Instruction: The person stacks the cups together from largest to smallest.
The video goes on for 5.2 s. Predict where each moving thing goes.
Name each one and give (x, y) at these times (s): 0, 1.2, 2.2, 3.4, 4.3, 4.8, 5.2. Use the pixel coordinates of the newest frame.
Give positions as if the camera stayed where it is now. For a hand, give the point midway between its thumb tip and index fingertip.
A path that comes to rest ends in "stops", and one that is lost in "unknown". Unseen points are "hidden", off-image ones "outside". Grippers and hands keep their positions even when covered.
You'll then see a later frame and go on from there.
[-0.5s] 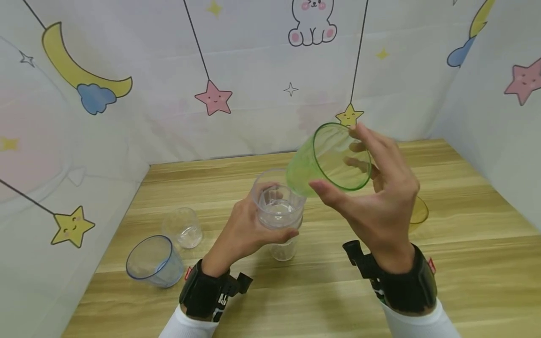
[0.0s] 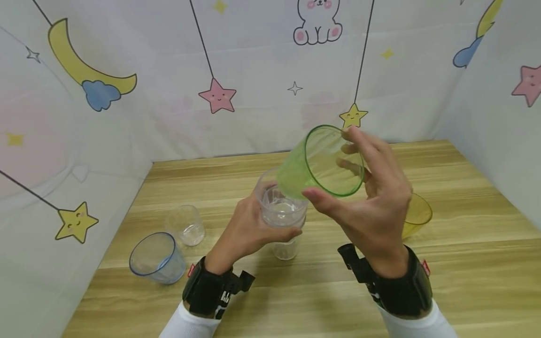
green translucent cup: (320, 164) (288, 186) stops
right hand: (322, 158) (284, 173) (286, 173) (290, 201) (299, 201) (312, 195) (319, 194)

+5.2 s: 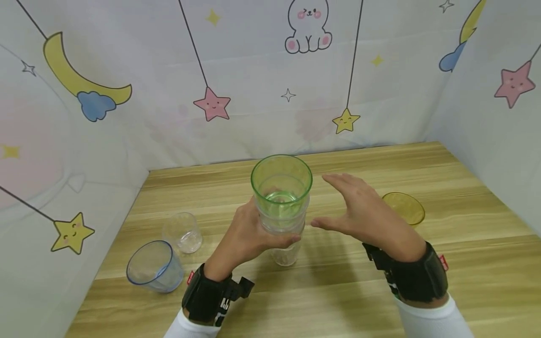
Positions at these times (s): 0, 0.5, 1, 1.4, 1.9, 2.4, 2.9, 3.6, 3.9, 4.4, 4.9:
right hand: (312, 198) (323, 194) (331, 192) (342, 191) unknown

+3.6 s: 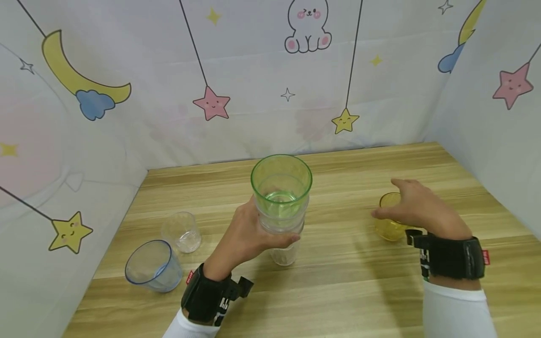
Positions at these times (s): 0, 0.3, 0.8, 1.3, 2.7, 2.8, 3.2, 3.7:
yellow translucent cup: (397, 217) (397, 217) (397, 217) (395, 217) (382, 201) (381, 200) (380, 196) (377, 190)
right hand: (376, 196) (376, 199) (379, 202) (378, 200) (366, 186) (366, 185) (366, 181) (366, 173)

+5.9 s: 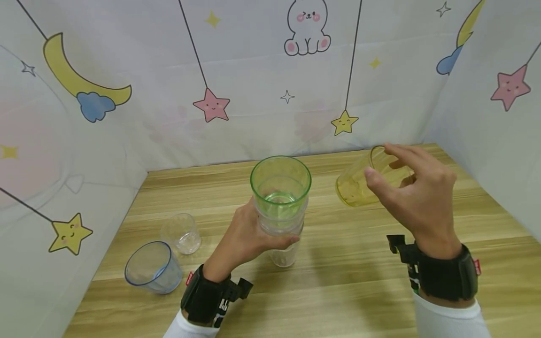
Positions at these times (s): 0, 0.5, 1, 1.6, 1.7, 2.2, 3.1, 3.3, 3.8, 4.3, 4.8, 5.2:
yellow translucent cup: (371, 177) (367, 175) (362, 171) (356, 162) (353, 161) (348, 152) (337, 142) (331, 142) (299, 152) (278, 179) stops
right hand: (370, 159) (366, 160) (364, 155) (357, 145) (355, 142) (344, 132) (333, 121) (324, 120) (288, 129) (258, 160) stops

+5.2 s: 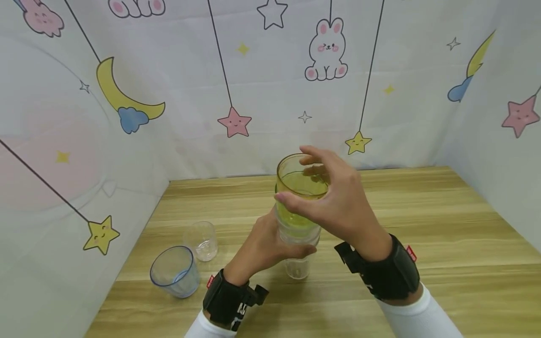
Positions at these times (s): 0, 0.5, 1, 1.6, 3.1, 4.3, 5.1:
left hand: (302, 227) (299, 225) (288, 225) (279, 228) (248, 230) (211, 229) (189, 241)
right hand: (285, 174) (288, 189) (284, 198) (281, 206) stops

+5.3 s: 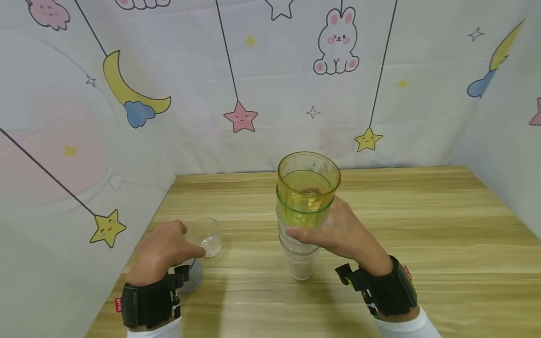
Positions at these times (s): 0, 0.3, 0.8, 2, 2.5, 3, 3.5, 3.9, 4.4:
blue translucent cup: (183, 269) (183, 269) (182, 267) (203, 251) (217, 234) (225, 216) (232, 209) (236, 202) (234, 175)
left hand: (190, 242) (188, 251) (185, 255) (204, 237) (218, 221) (222, 208) (226, 201) (225, 190) (218, 159)

